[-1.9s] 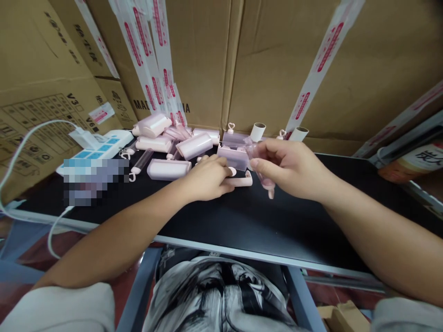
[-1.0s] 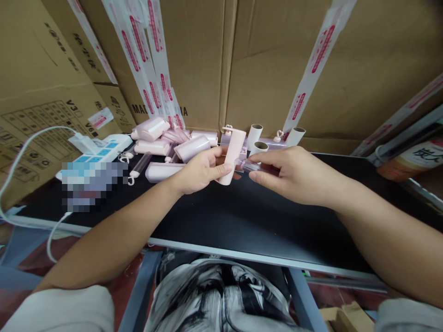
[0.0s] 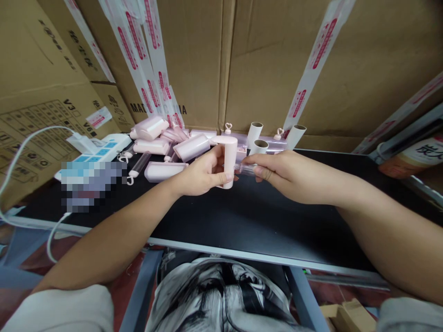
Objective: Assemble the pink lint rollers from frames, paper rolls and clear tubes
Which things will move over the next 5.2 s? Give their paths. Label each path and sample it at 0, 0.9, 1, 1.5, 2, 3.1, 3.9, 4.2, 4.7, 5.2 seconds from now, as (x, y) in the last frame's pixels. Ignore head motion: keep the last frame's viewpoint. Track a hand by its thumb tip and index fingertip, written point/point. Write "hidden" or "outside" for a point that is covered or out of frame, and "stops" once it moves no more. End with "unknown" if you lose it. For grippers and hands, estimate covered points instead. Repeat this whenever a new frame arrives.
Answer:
pink roller frame: (229, 160) (231, 159) (231, 157) (245, 170) (251, 175) (252, 205) stops
clear handle with heart loop: (248, 169) (240, 168) (238, 169) hidden hidden (273, 203) stops
white paper roll: (259, 148) (259, 148) (259, 148) (259, 148) (259, 148) (256, 155) (255, 152) (235, 156) (200, 126) (205, 133)
round pink end cap: hidden hidden hidden hidden hidden (218, 173) (229, 147) (221, 133) hidden hidden
left hand: (239, 178)/(240, 158) (232, 178)/(231, 157) (232, 182)/(234, 160) (239, 189)/(245, 164) (245, 195)/(255, 167) (221, 175)/(220, 171) (234, 154)/(227, 141) (232, 150)/(226, 128) (189, 116)/(184, 109) (190, 118)/(191, 120)
right hand: (254, 171)/(246, 178) (243, 175)/(239, 178) (243, 174)/(239, 177) (247, 181)/(240, 185) (244, 194)/(232, 190) (254, 155)/(256, 132) (265, 153)/(265, 145) (245, 164)/(246, 159) (219, 172)/(229, 172) (221, 177)/(224, 165)

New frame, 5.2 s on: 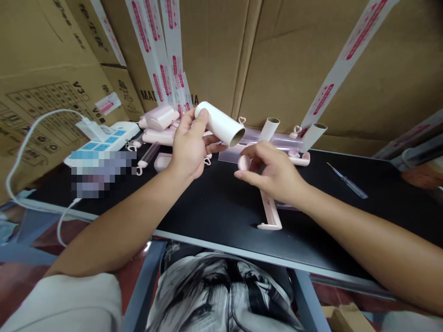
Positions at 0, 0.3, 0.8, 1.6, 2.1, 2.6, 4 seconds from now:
pink roller frame: (271, 211) (271, 211) (271, 211) (265, 201) (270, 171) (270, 174) (278, 204)
clear handle with heart loop: (287, 206) (287, 206) (287, 206) (285, 202) (285, 180) (285, 180) (295, 239)
white paper roll: (220, 125) (236, 141) (240, 143) (236, 194) (235, 148) (249, 163) (268, 188)
round pink end cap: (243, 164) (255, 153) (253, 156) hidden hidden hidden hidden
left hand: (208, 107)/(207, 109) (225, 125)/(226, 129) (243, 139)/(238, 133) (246, 207)/(250, 187) (251, 148)/(232, 125) (263, 163)/(248, 138) (279, 208)/(280, 168)
right hand: (236, 173)/(238, 161) (240, 166)/(251, 146) (239, 167)/(252, 123) (281, 211)/(263, 182) (275, 188)/(274, 162) (275, 186)/(277, 154) (286, 195)/(289, 186)

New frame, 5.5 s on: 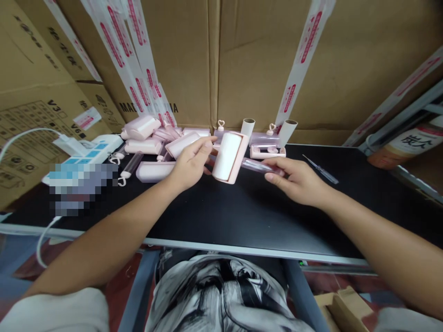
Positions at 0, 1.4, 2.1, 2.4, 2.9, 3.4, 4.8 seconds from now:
pink roller frame: (238, 160) (250, 157) (239, 165) (244, 168) (356, 121) (342, 151) (334, 148)
clear handle with heart loop: (260, 167) (270, 164) (262, 171) (264, 173) (368, 135) (365, 161) hidden
white paper roll: (227, 156) (237, 156) (230, 165) (233, 166) hidden hidden hidden
translucent roller cover: (211, 159) (220, 154) (225, 164) (231, 165) (353, 110) (339, 144) (332, 142)
left hand: (213, 140)/(217, 140) (223, 163)/(215, 138) (227, 177)/(221, 143) (233, 179)/(226, 144) (230, 163)/(232, 156) (228, 163)/(228, 162) (225, 162)/(226, 160)
right hand: (266, 176)/(260, 168) (275, 173)/(269, 165) (269, 181)/(261, 171) (267, 181)/(264, 176) (369, 146)/(370, 150) (346, 161)/(357, 166) (264, 124)/(265, 121)

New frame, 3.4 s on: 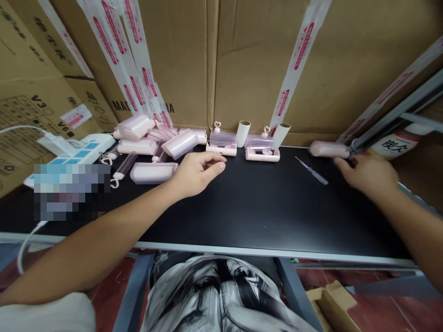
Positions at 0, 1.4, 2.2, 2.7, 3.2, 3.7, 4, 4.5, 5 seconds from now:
clear handle with heart loop: (351, 163) hidden hidden (337, 168) stops
clear handle tube: hidden (261, 123) (232, 144) (228, 153) (231, 149) (236, 156) (234, 169) (235, 176) (233, 184)
pink heart loop cap: (266, 132) (266, 132) (266, 132) (264, 131) (262, 152) (264, 158) (256, 169) (255, 177) (251, 184)
left hand: (226, 165)/(226, 164) (223, 164)/(224, 162) (222, 154)/(218, 152) (218, 149)/(215, 147) (219, 146)/(215, 145) (222, 155)/(219, 151) (229, 176)/(229, 168) (229, 185)/(232, 177) (231, 190)/(232, 182)
right hand: (335, 164)/(344, 168) (260, 127)/(261, 124) (275, 124)/(272, 129) (262, 129)/(266, 129) (267, 146)/(275, 148) (260, 159)/(257, 157) (254, 172)/(250, 170) (256, 180)/(250, 179) (243, 191)/(240, 188)

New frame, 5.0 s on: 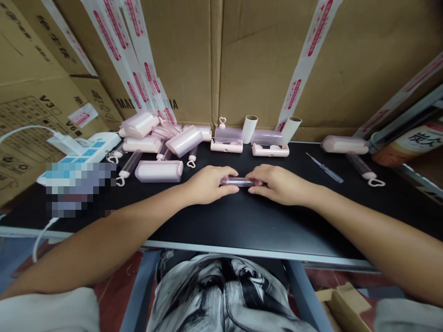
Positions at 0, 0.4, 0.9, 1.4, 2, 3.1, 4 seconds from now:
pink roller frame: (270, 151) (267, 152) (242, 156) (221, 161) (222, 175) (216, 181) (214, 189)
white paper roll: (290, 129) (290, 129) (290, 129) (290, 129) (290, 129) (287, 116) (232, 156)
round pink end cap: hidden hidden (256, 148) (256, 148) (259, 159) (261, 160) (260, 156)
left hand: (236, 188)/(238, 179) (232, 182)/(231, 177) (243, 169)/(235, 159) (228, 146)/(226, 145) (229, 164)/(228, 156) (223, 165)/(218, 155) (229, 168)/(228, 149)
right hand: (249, 189)/(246, 186) (270, 152)/(268, 145) (253, 167)/(249, 164) (262, 141)/(259, 142) (256, 160)/(256, 159) (294, 110)/(301, 108) (257, 157)/(253, 154)

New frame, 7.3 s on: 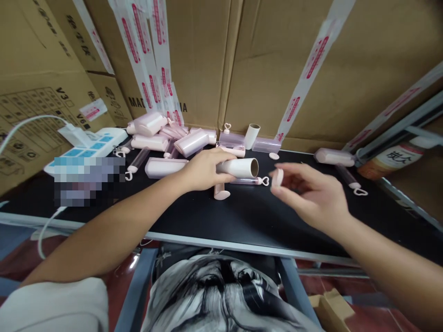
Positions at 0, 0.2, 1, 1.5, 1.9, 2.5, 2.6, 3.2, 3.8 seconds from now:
white paper roll: (239, 168) (235, 167) (239, 163) (270, 174) (241, 157) (235, 159) (236, 159) (244, 152) (251, 154)
round pink end cap: (277, 179) (253, 164) (256, 160) hidden hidden hidden hidden hidden hidden
round pink end cap: (274, 156) (274, 156) (274, 156) (274, 156) (273, 155) (256, 148) (255, 151) (261, 140) (265, 145)
left hand: (234, 180)/(239, 160) (232, 179)/(237, 161) (240, 176)/(238, 160) (252, 184)/(256, 157) (228, 165)/(230, 148) (227, 170)/(229, 156) (229, 171)/(230, 157) (239, 171)/(236, 156) (244, 173)/(242, 154)
right hand: (272, 192)/(273, 174) (255, 171)/(250, 156) (245, 177)/(249, 149) (251, 164)/(251, 165) (271, 151)/(274, 154) (257, 151)/(264, 149) (255, 155)/(259, 153) (265, 142)/(264, 146) (275, 137)/(237, 150)

